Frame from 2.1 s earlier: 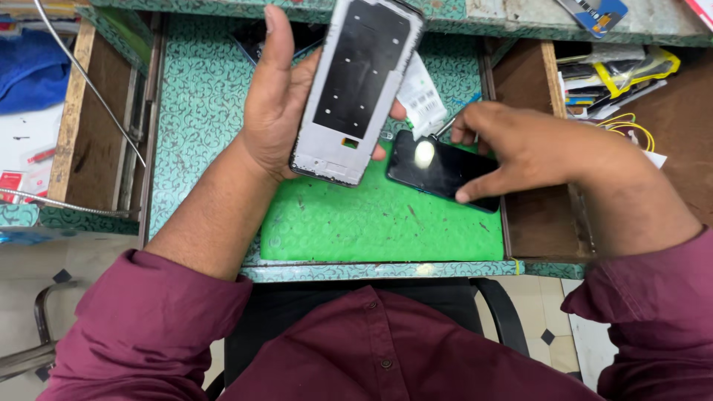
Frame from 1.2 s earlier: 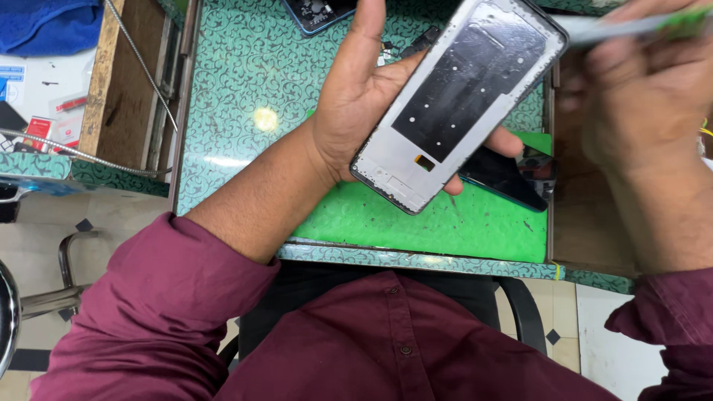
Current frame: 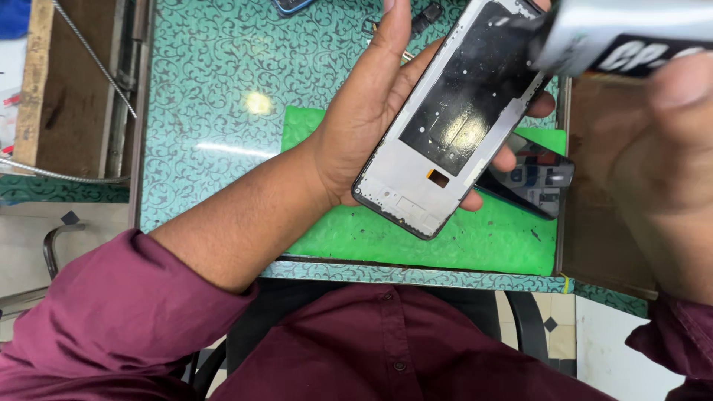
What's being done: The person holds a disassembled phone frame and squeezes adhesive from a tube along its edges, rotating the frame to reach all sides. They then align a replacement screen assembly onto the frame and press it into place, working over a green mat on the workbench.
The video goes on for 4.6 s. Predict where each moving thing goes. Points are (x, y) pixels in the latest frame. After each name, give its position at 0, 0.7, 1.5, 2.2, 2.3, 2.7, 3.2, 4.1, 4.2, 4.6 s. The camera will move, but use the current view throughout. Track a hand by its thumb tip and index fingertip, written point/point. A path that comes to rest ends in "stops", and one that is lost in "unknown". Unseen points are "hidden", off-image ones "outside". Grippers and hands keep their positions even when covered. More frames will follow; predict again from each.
disassembled silver and black phone frame: (457, 109) (447, 133) (440, 147) (429, 142) (427, 142) (422, 136) (415, 131) (405, 128) (403, 126) (394, 124)
CP-0002 adhesive tube: (652, 39) (547, 147) (530, 165) (515, 139) (513, 140) (513, 126) (506, 114) (499, 106) (498, 95) (486, 93)
left hand: outside/(510, 47) (388, 17)/(490, 60) (393, 39)/(480, 71) (377, 26)/(473, 74) (376, 25)/(471, 75) (369, 21)/(468, 67) (360, 16)/(461, 62) (343, 22)/(444, 66) (341, 23)/(441, 64) (331, 16)/(438, 63)
right hand: (597, 106)/(574, 76) (504, 155)/(488, 103) (495, 163)/(480, 117) (484, 139)/(472, 100) (489, 142)/(475, 100) (488, 130)/(473, 89) (483, 119)/(468, 82) (475, 110)/(462, 73) (469, 106)/(458, 70) (458, 91)/(453, 61)

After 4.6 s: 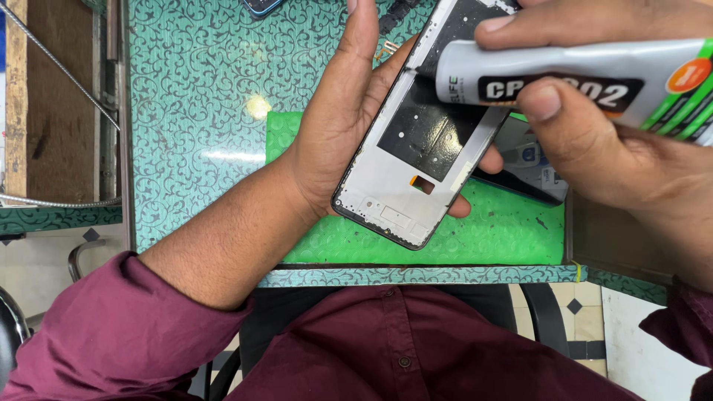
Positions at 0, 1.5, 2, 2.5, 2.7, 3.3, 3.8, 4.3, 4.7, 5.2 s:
disassembled silver and black phone frame: (429, 123) hidden (365, 180) (341, 197) (339, 193) (333, 184) (330, 179) (330, 174) (329, 169) (331, 165)
CP-0002 adhesive tube: (585, 80) hidden hidden (464, 180) (463, 168) (450, 159) (443, 146) (444, 132) (447, 119) (454, 106)

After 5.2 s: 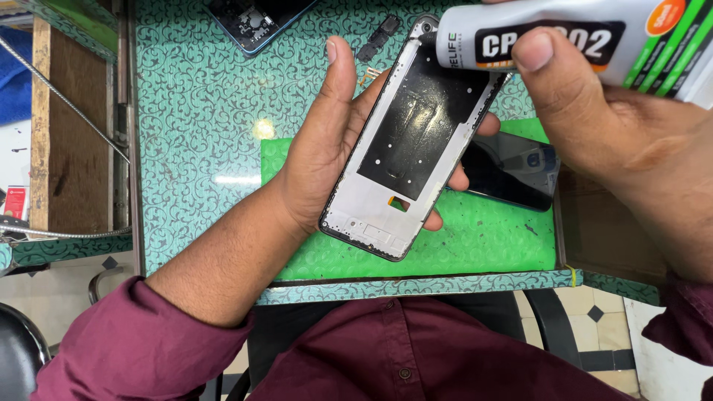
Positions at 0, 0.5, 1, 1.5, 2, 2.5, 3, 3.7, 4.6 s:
disassembled silver and black phone frame: (405, 138) (405, 134) (410, 129) (409, 123) (407, 122) (405, 123) (400, 122) (397, 129) (391, 137)
CP-0002 adhesive tube: (586, 38) (587, 24) (588, 11) (587, 6) (585, 6) (592, 3) (572, 9) (574, 18) (579, 24)
left hand: (324, 30)/(460, 71) (325, 24)/(456, 65) (327, 13)/(461, 57) (327, 10)/(460, 55) (325, 9)/(458, 51) (322, 10)/(453, 56) (320, 9)/(451, 55) (315, 13)/(444, 61) (307, 26)/(441, 65)
right hand: (513, 54)/(496, 19) (522, 30)/outside (524, 19)/outside (527, 12)/outside (532, 13)/(517, 1) (522, 3)/outside (511, 4)/outside (519, 22)/outside (509, 28)/outside

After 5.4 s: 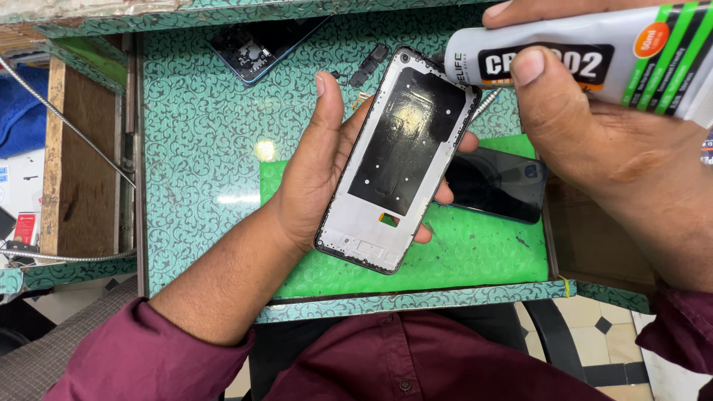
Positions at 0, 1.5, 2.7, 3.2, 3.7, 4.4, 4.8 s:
disassembled silver and black phone frame: hidden (393, 127) (478, 131) (480, 131) (482, 130) (481, 126) (479, 125)
CP-0002 adhesive tube: (586, 56) outside (623, 36) (626, 33) (636, 37) stops
right hand: (515, 61)/(505, 26) outside/(550, 17) (548, 52)/(526, 23) (545, 42)/(519, 0) (545, 45)/(520, 2) (547, 33)/outside (555, 41)/(536, 2)

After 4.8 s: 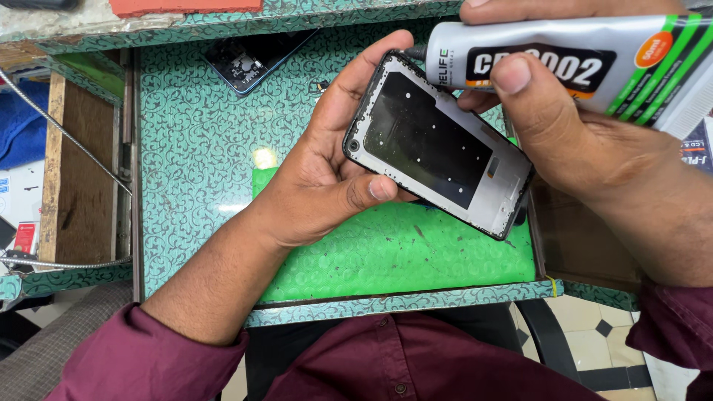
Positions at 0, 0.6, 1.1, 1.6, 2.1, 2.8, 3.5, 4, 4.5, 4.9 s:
disassembled silver and black phone frame: (439, 145) (436, 141) (433, 138) (433, 134) (420, 130) (412, 131) (405, 127) (398, 116) (389, 105) (385, 99)
CP-0002 adhesive tube: (577, 61) (574, 62) (573, 62) (577, 62) (567, 63) (558, 72) (560, 71) (563, 63) (570, 57) (571, 53)
left hand: (398, 192)/(387, 47) (395, 188)/(378, 46) (389, 181)/(371, 41) (386, 174)/(367, 38) (372, 173)/(356, 31) (366, 174)/(347, 34) (351, 170)/(343, 23) (342, 155)/(329, 10) (331, 146)/(321, 3) (327, 141)/outside
right hand: (497, 67)/(482, 28) (499, 62)/(483, 30) (501, 59)/(486, 31) (502, 59)/(484, 32) (501, 65)/(480, 30) (486, 65)/(474, 33) (486, 65)/(473, 40) (491, 55)/(476, 35) (497, 55)/(482, 30) (499, 47)/(480, 28)

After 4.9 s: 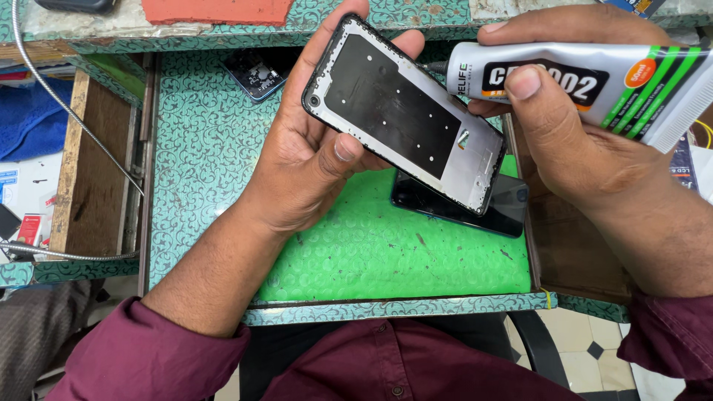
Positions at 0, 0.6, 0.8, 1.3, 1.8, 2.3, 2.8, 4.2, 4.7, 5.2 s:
disassembled silver and black phone frame: (404, 114) (398, 106) (392, 104) (379, 102) (365, 96) (352, 89) (343, 85) (330, 94) stops
left hand: (354, 150)/(341, 19) (345, 141)/(331, 13) (338, 140)/(323, 12) (326, 134)/(307, 11) (307, 129)/(295, 16) (295, 123)/(295, 19) (280, 120)/(297, 33) (269, 127)/(274, 61) (267, 129)/(270, 63) (267, 138)/(268, 66)
right hand: (512, 73)/(494, 54) (516, 71)/(499, 55) (511, 69)/(495, 48) (507, 74)/(489, 48) (512, 74)/(494, 61) (515, 74)/(499, 61) (519, 72)/(503, 62) (539, 82)/(517, 80) (539, 84)/(516, 80) (534, 88)/(516, 88)

